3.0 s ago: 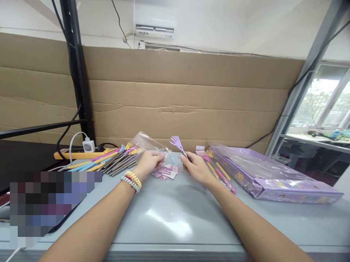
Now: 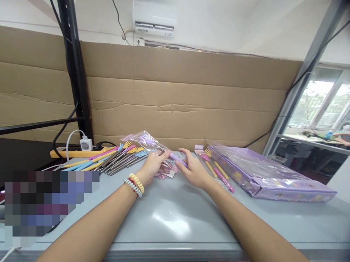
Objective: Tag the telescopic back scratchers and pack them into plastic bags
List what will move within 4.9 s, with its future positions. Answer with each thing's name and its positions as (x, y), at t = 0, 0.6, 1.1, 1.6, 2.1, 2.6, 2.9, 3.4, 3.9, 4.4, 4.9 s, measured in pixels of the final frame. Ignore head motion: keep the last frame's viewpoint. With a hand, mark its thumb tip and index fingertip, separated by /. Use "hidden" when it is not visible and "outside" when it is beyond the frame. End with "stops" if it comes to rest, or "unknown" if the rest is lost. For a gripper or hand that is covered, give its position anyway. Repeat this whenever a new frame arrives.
purple telescopic back scratcher: (163, 149) (157, 149) (163, 148) (159, 149) (159, 165) (156, 189) (157, 187) (163, 179) (161, 173) (154, 152) (155, 150)
clear plastic bag with purple header: (150, 144) (151, 146) (162, 147) (154, 145) (158, 167) (157, 189) (157, 187) (164, 179) (160, 175) (150, 144) (148, 142)
purple handle grip: (177, 159) (170, 159) (170, 161) (170, 163) (159, 181) (146, 203) (146, 200) (149, 190) (148, 183) (162, 164) (167, 161)
bagged purple back scratcher: (188, 155) (188, 155) (188, 155) (188, 155) (188, 155) (194, 162) (198, 166) (203, 173) (202, 168) (189, 156) (189, 156)
left hand: (171, 151)/(171, 155) (163, 147)/(163, 151) (177, 163)/(176, 167) (168, 150)/(167, 153) (168, 152)/(167, 156) (177, 183)/(172, 188) (178, 183)/(171, 187) (174, 180)/(169, 182) (174, 169)/(168, 172) (157, 145)/(155, 146) (156, 143)/(155, 146)
right hand: (177, 162)/(177, 152) (176, 168)/(176, 162) (172, 175)/(174, 162) (175, 176)/(171, 162) (176, 183)/(173, 162) (187, 161)/(184, 146) (191, 158)/(188, 147) (197, 146)/(202, 145) (199, 144)/(201, 145) (175, 177)/(175, 179) (172, 170)/(175, 173)

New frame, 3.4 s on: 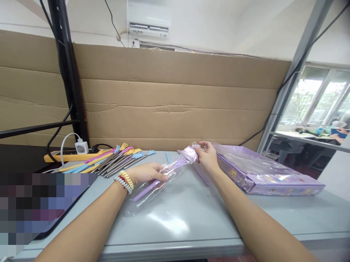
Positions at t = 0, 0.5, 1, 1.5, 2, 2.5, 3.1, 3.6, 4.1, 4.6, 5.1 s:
purple telescopic back scratcher: (160, 179) (157, 174) (150, 153) (151, 151) (157, 156) (173, 153) (199, 152) (189, 160) (178, 175) (181, 170) (177, 142)
clear plastic bag with purple header: (160, 179) (156, 176) (144, 145) (142, 143) (140, 145) (121, 141) (170, 198) stops
purple handle grip: (145, 191) (145, 184) (159, 164) (164, 162) (172, 166) (183, 159) (178, 158) (173, 163) (163, 167) (166, 165) (169, 152)
bagged purple back scratcher: (200, 172) (198, 167) (185, 156) (185, 156) (185, 156) (185, 156) (185, 156) (185, 156) (185, 156) (185, 156) hidden
left hand: (171, 180)/(165, 183) (170, 169)/(165, 172) (154, 146)/(152, 147) (152, 144)/(152, 146) (134, 139)/(134, 140) (110, 140)/(111, 139) (159, 152)/(153, 149) (178, 164)/(175, 167) (168, 171)/(159, 172) (172, 168)/(162, 169) (169, 156)/(170, 154)
right hand: (193, 145)/(198, 145) (195, 144)/(197, 144) (172, 177)/(172, 179) (169, 170)/(172, 173) (174, 173)/(178, 175) (179, 157)/(181, 162) (183, 153)/(183, 155) (175, 156)/(181, 167) (168, 169)/(179, 177) (171, 164)/(181, 174) (170, 136)/(177, 141)

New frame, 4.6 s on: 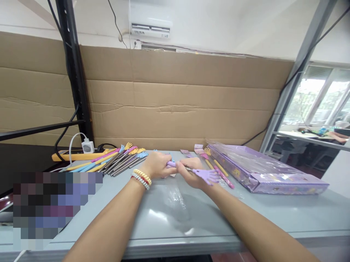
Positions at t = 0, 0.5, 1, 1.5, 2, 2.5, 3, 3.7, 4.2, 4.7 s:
purple telescopic back scratcher: (186, 168) (182, 141) (188, 151) (190, 150) (189, 152) (188, 153) (188, 153) (187, 153) (188, 154) (186, 146)
purple handle grip: (171, 164) (173, 151) (177, 161) (178, 160) (175, 162) (175, 164) (176, 163) (175, 163) stops
left hand: (178, 167)/(167, 168) (174, 155)/(174, 153) (188, 167)/(181, 166) (191, 166)/(176, 170) (187, 170)/(179, 167) (186, 169)/(178, 169) (187, 169)/(174, 171) (188, 166)/(179, 171) (189, 166)/(175, 171) (191, 170)/(183, 162)
right hand: (177, 162)/(186, 173) (176, 135)/(181, 140) (178, 142)/(190, 148) (180, 143)/(193, 147) (180, 144)/(192, 150) (177, 145)/(190, 150) (178, 145)/(191, 150) (176, 145)/(189, 150) (178, 146)/(190, 150) (174, 146)/(183, 148)

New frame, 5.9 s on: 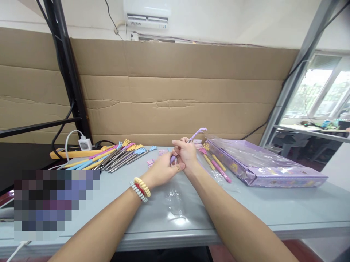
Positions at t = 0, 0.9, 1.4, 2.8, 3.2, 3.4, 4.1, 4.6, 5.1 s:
purple telescopic back scratcher: (186, 145) (185, 150) (185, 148) (199, 142) (186, 142) (184, 143) (177, 148) (177, 148) (178, 145)
purple handle grip: (173, 159) (166, 160) hidden hidden hidden hidden hidden (152, 153) (152, 153)
left hand: (184, 165)/(179, 162) (183, 165)/(170, 170) (183, 164)/(175, 168) (177, 165)/(164, 172) (159, 167)/(161, 163) (156, 160)/(159, 160) (138, 151)/(140, 149) (148, 157)/(151, 153) (173, 153)/(174, 151)
right hand: (173, 141)/(185, 145) (175, 141)/(185, 147) (172, 140)/(184, 147) (193, 131)/(195, 143) (178, 133)/(183, 145) (175, 135)/(180, 146) (174, 151)/(178, 154) (174, 152)/(177, 155) (173, 140)/(173, 151)

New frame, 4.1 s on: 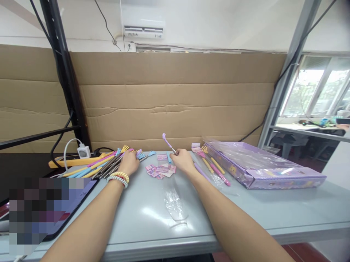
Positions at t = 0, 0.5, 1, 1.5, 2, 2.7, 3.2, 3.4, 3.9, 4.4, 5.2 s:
purple telescopic back scratcher: (175, 152) (175, 152) (175, 150) (165, 151) (171, 148) (166, 147) (165, 152) (174, 139) (210, 141) (173, 155) (114, 156)
left hand: (137, 157)/(139, 155) (147, 163)/(150, 158) (170, 157)/(172, 155) (158, 152)/(152, 161) (111, 148)/(113, 154) (131, 141)/(128, 153) (150, 146)/(149, 159) (133, 143)/(134, 154) (121, 145)/(123, 153) (158, 147)/(154, 161) (115, 156)/(113, 158)
right hand: (172, 155)/(176, 158) (173, 156)/(175, 160) (170, 144)/(171, 156) (179, 140)/(177, 144) (235, 139)/(235, 143) (215, 135)/(213, 141) (184, 136)/(177, 146) (230, 117)/(220, 122) (304, 127)/(310, 122) (200, 138)/(194, 150) (195, 152)/(194, 156)

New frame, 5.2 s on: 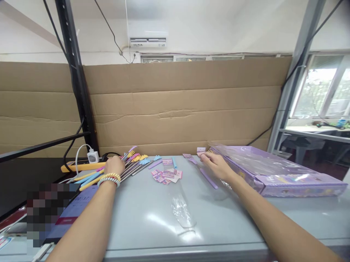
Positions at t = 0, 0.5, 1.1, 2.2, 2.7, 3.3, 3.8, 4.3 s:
clear plastic bag with purple header: (177, 199) (177, 199) (177, 199) (177, 199) (177, 199) (177, 199) (165, 198) (165, 205)
left hand: (122, 160)/(120, 162) (148, 160)/(147, 157) (168, 175)/(167, 169) (168, 176)/(168, 171) (168, 176)/(167, 166) (167, 176)/(169, 168) (165, 167)/(168, 164) (182, 176)/(184, 175)
right hand: (201, 157)/(200, 161) (199, 161)/(200, 165) (200, 164)/(202, 169) (205, 153)/(204, 164) (201, 171)/(208, 172) (202, 174)/(209, 179) (201, 168)/(207, 171) (194, 174)/(191, 159)

